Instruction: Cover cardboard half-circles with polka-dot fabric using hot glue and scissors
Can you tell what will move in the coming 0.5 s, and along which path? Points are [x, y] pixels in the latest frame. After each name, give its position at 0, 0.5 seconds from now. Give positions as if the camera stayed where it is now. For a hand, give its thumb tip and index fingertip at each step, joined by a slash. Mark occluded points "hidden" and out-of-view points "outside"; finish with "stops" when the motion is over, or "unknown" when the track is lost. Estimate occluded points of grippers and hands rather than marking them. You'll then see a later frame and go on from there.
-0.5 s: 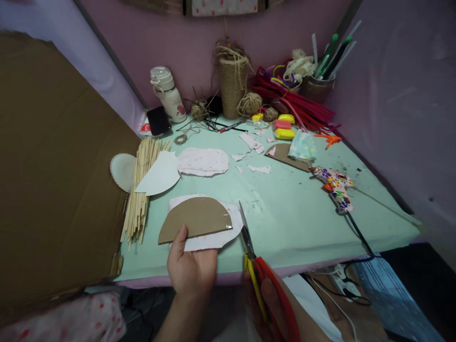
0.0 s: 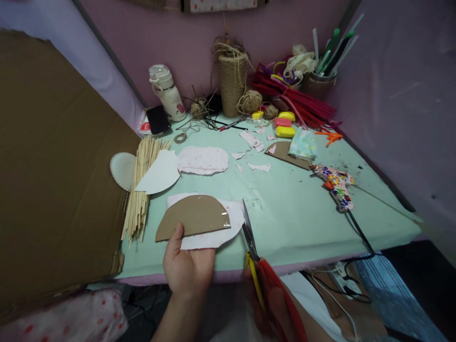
right hand: [272, 278]/[246, 274] [258, 285]/[241, 267]

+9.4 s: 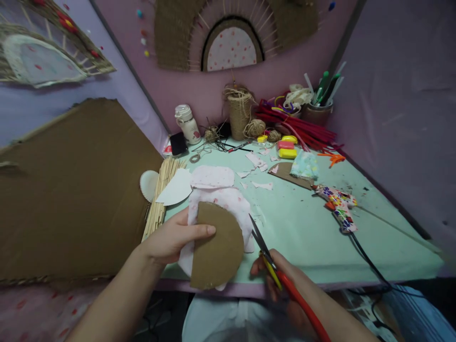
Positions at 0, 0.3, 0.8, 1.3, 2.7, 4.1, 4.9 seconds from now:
cardboard half-circle with polka-dot fabric: [215, 243] [215, 245] [213, 247] [211, 246] [214, 254] [213, 260] [215, 264]
red and yellow scissors: [270, 262] [271, 262] [269, 260] [269, 260] [273, 269] [277, 269] [279, 269]
left hand: [216, 230]/[220, 217] [218, 230]/[220, 218] [216, 231]/[219, 218] [213, 231]/[217, 218] [217, 243]/[222, 232] [217, 251]/[226, 246] [221, 248]/[229, 246]
right hand: [259, 294]/[255, 274] [274, 309]/[270, 285] [269, 298]/[274, 287] [267, 296]/[281, 289] [273, 300]/[283, 289] [291, 304]/[290, 292] [295, 303]/[287, 290]

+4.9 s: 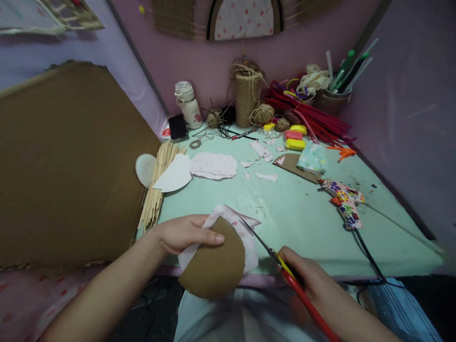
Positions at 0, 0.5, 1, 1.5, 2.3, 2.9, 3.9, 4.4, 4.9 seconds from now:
cardboard half-circle with polka-dot fabric: [217, 256] [218, 257] [216, 258] [218, 262] [219, 248] [224, 246] stops
red and yellow scissors: [280, 262] [281, 262] [286, 262] [286, 263] [295, 253] [296, 250] stops
left hand: [224, 241]/[231, 239] [225, 242]/[232, 242] [225, 238]/[232, 241] [232, 246]/[238, 249] [237, 231]/[243, 229] [249, 228]/[249, 231] [249, 219]/[249, 230] [253, 225]/[256, 238] [252, 222]/[256, 235]
right hand: [295, 295]/[288, 283] [296, 296]/[290, 287] [299, 299]/[295, 289] [297, 301]/[294, 286] [306, 280]/[307, 274] [306, 285]/[308, 267] [308, 278]/[313, 268] [306, 285]/[312, 266] [311, 281]/[314, 267]

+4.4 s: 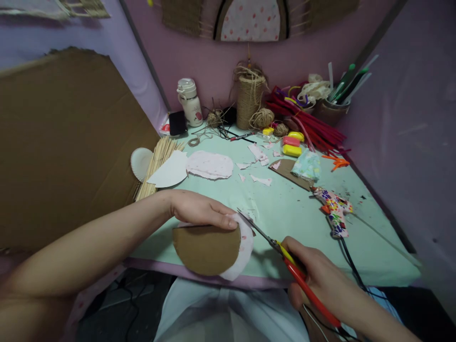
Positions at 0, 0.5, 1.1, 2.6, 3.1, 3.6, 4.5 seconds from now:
cardboard half-circle with polka-dot fabric: [211, 245] [211, 245] [211, 234] [189, 191] [197, 176] [199, 180] [197, 184]
red and yellow scissors: [284, 255] [285, 254] [287, 251] [250, 216] [247, 249] stops
left hand: [241, 227]/[243, 240] [241, 224]/[244, 236] [227, 234]/[239, 233] [193, 196]/[191, 176] [199, 184]/[203, 155] [198, 186]/[203, 160] [195, 187]/[200, 163]
right hand: [289, 289]/[295, 271] [293, 285]/[297, 271] [279, 271]/[298, 269] [233, 217]/[237, 220] [268, 292]/[228, 255] [257, 288]/[235, 266] [251, 283]/[242, 273]

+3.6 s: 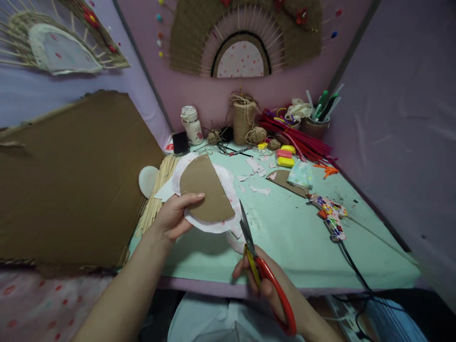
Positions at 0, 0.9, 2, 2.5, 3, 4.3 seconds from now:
cardboard half-circle with polka-dot fabric: [206, 191] [204, 194] [208, 198] [209, 199] [209, 198] [211, 206]
left hand: [205, 195]/[208, 173] [203, 197]/[205, 176] [206, 201]/[211, 182] [207, 201]/[211, 182] [207, 200]/[211, 182] [210, 209]/[214, 189]
right hand: [264, 284]/[243, 271] [258, 280]/[250, 278] [263, 283]/[248, 277] [264, 280]/[254, 281] [263, 280]/[249, 278] [256, 262]/[252, 277]

